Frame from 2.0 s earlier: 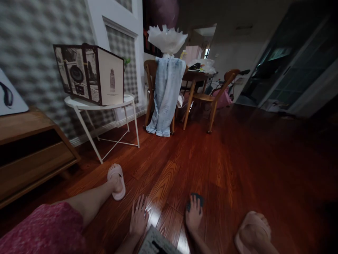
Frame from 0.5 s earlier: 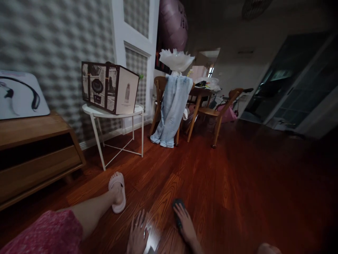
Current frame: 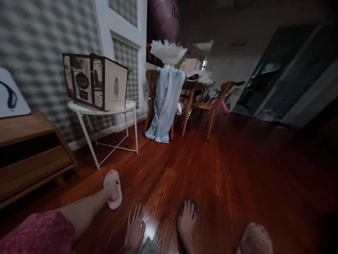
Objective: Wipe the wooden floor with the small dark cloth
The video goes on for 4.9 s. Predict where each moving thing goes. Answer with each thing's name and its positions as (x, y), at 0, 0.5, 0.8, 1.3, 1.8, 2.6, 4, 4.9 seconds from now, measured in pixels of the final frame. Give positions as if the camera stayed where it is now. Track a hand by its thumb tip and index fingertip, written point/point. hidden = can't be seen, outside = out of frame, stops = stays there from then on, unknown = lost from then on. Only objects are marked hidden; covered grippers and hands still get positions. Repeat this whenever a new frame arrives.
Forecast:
small dark teal cloth: (189, 207) (176, 198) (215, 215) (157, 209) (215, 220) (181, 201) (166, 208) (162, 212)
right hand: (181, 214)/(183, 199) (176, 213)/(171, 197) (201, 218)/(201, 202) (156, 224)/(149, 207) (207, 221)/(212, 211) (170, 211)/(173, 205) (159, 214)/(161, 203) (154, 220)/(155, 206)

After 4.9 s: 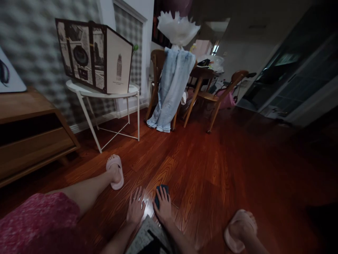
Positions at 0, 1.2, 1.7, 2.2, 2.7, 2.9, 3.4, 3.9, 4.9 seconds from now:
small dark teal cloth: (162, 195) (184, 185) (171, 196) (202, 192) (181, 171) (155, 162) (175, 163) (191, 186) (193, 199)
right hand: (154, 201)/(155, 189) (178, 187)/(180, 181) (164, 201)/(167, 191) (196, 192)/(200, 187) (175, 169)/(180, 166) (148, 165)/(152, 159) (170, 166)/(172, 161) (182, 187)/(186, 182) (185, 199)/(190, 193)

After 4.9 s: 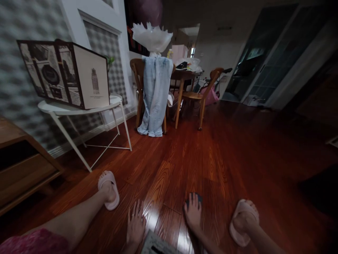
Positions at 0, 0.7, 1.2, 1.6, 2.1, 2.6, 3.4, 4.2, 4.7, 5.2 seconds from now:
small dark teal cloth: (194, 201) (204, 203) (161, 214) (203, 199) (166, 207) (205, 200) (208, 201) (187, 194) (186, 201) (182, 191)
right hand: (186, 203)/(189, 195) (198, 201)/(200, 193) (156, 219)/(152, 204) (197, 197)/(199, 189) (159, 214)/(158, 199) (200, 199)/(203, 192) (202, 197)/(204, 191) (184, 196)/(183, 188) (179, 201)/(181, 193) (178, 194)/(176, 186)

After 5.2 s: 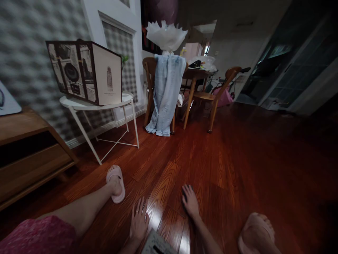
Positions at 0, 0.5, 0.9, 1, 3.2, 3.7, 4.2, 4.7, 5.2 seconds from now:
small dark teal cloth: (188, 194) (181, 209) (185, 196) (208, 201) (190, 189) (199, 196) (169, 172) (218, 197) (171, 205)
left hand: (145, 214)/(147, 200) (145, 214)/(147, 200) (144, 214)/(147, 200) (146, 211)/(147, 198) (152, 163)/(151, 162) (147, 199)/(147, 188) unknown
right hand: (184, 196)/(182, 188) (173, 208)/(175, 198) (182, 199)/(179, 190) (202, 199)/(203, 192) (186, 190)/(186, 182) (193, 192)/(197, 187) (165, 174)/(164, 167) (213, 193)/(218, 189) (164, 208)/(164, 194)

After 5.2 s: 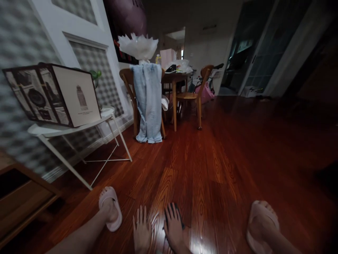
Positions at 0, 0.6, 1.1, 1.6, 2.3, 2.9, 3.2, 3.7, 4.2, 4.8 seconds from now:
small dark teal cloth: (173, 216) (226, 210) (163, 226) (219, 210) (201, 204) (188, 182) (148, 187) (196, 182) (216, 203) (186, 208)
left hand: (147, 220)/(147, 205) (145, 236)/(145, 217) (144, 236)/(145, 218) (145, 236)/(145, 218) (147, 241)/(148, 220) (148, 233)/(148, 215) (130, 200)/(127, 192) (122, 198)/(124, 187) (123, 199)/(125, 188) (123, 199)/(127, 185)
right hand: (166, 221)/(164, 206) (219, 205)/(225, 198) (160, 237)/(153, 221) (212, 207)/(214, 198) (197, 207)/(194, 197) (183, 180)/(187, 173) (142, 190)/(141, 182) (192, 183)/(192, 177) (209, 201)/(213, 193) (184, 214)/(177, 202)

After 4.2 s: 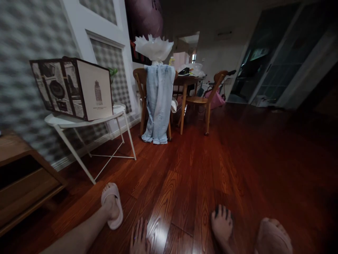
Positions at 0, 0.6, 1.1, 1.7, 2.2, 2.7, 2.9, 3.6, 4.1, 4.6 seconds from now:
small dark teal cloth: (221, 215) (189, 216) (209, 224) (212, 218) (186, 228) (228, 223) (234, 236) (214, 214) (188, 232) (206, 216)
left hand: (125, 198)/(128, 186) (126, 197)/(130, 184) (130, 196)/(131, 188) (139, 208)/(136, 198) (146, 239)/(146, 221) (145, 239)/(146, 221) (146, 240)/(146, 221) (144, 238)/(146, 221) (145, 240)/(146, 221) (145, 242)/(148, 222)
right hand: (214, 212)/(219, 204) (186, 222)/(180, 208) (202, 221)/(206, 211) (207, 218)/(206, 207) (178, 228)/(178, 214) (222, 222)/(220, 211) (225, 226)/(231, 218) (209, 214)/(207, 204) (179, 230)/(180, 215) (201, 215)/(200, 205)

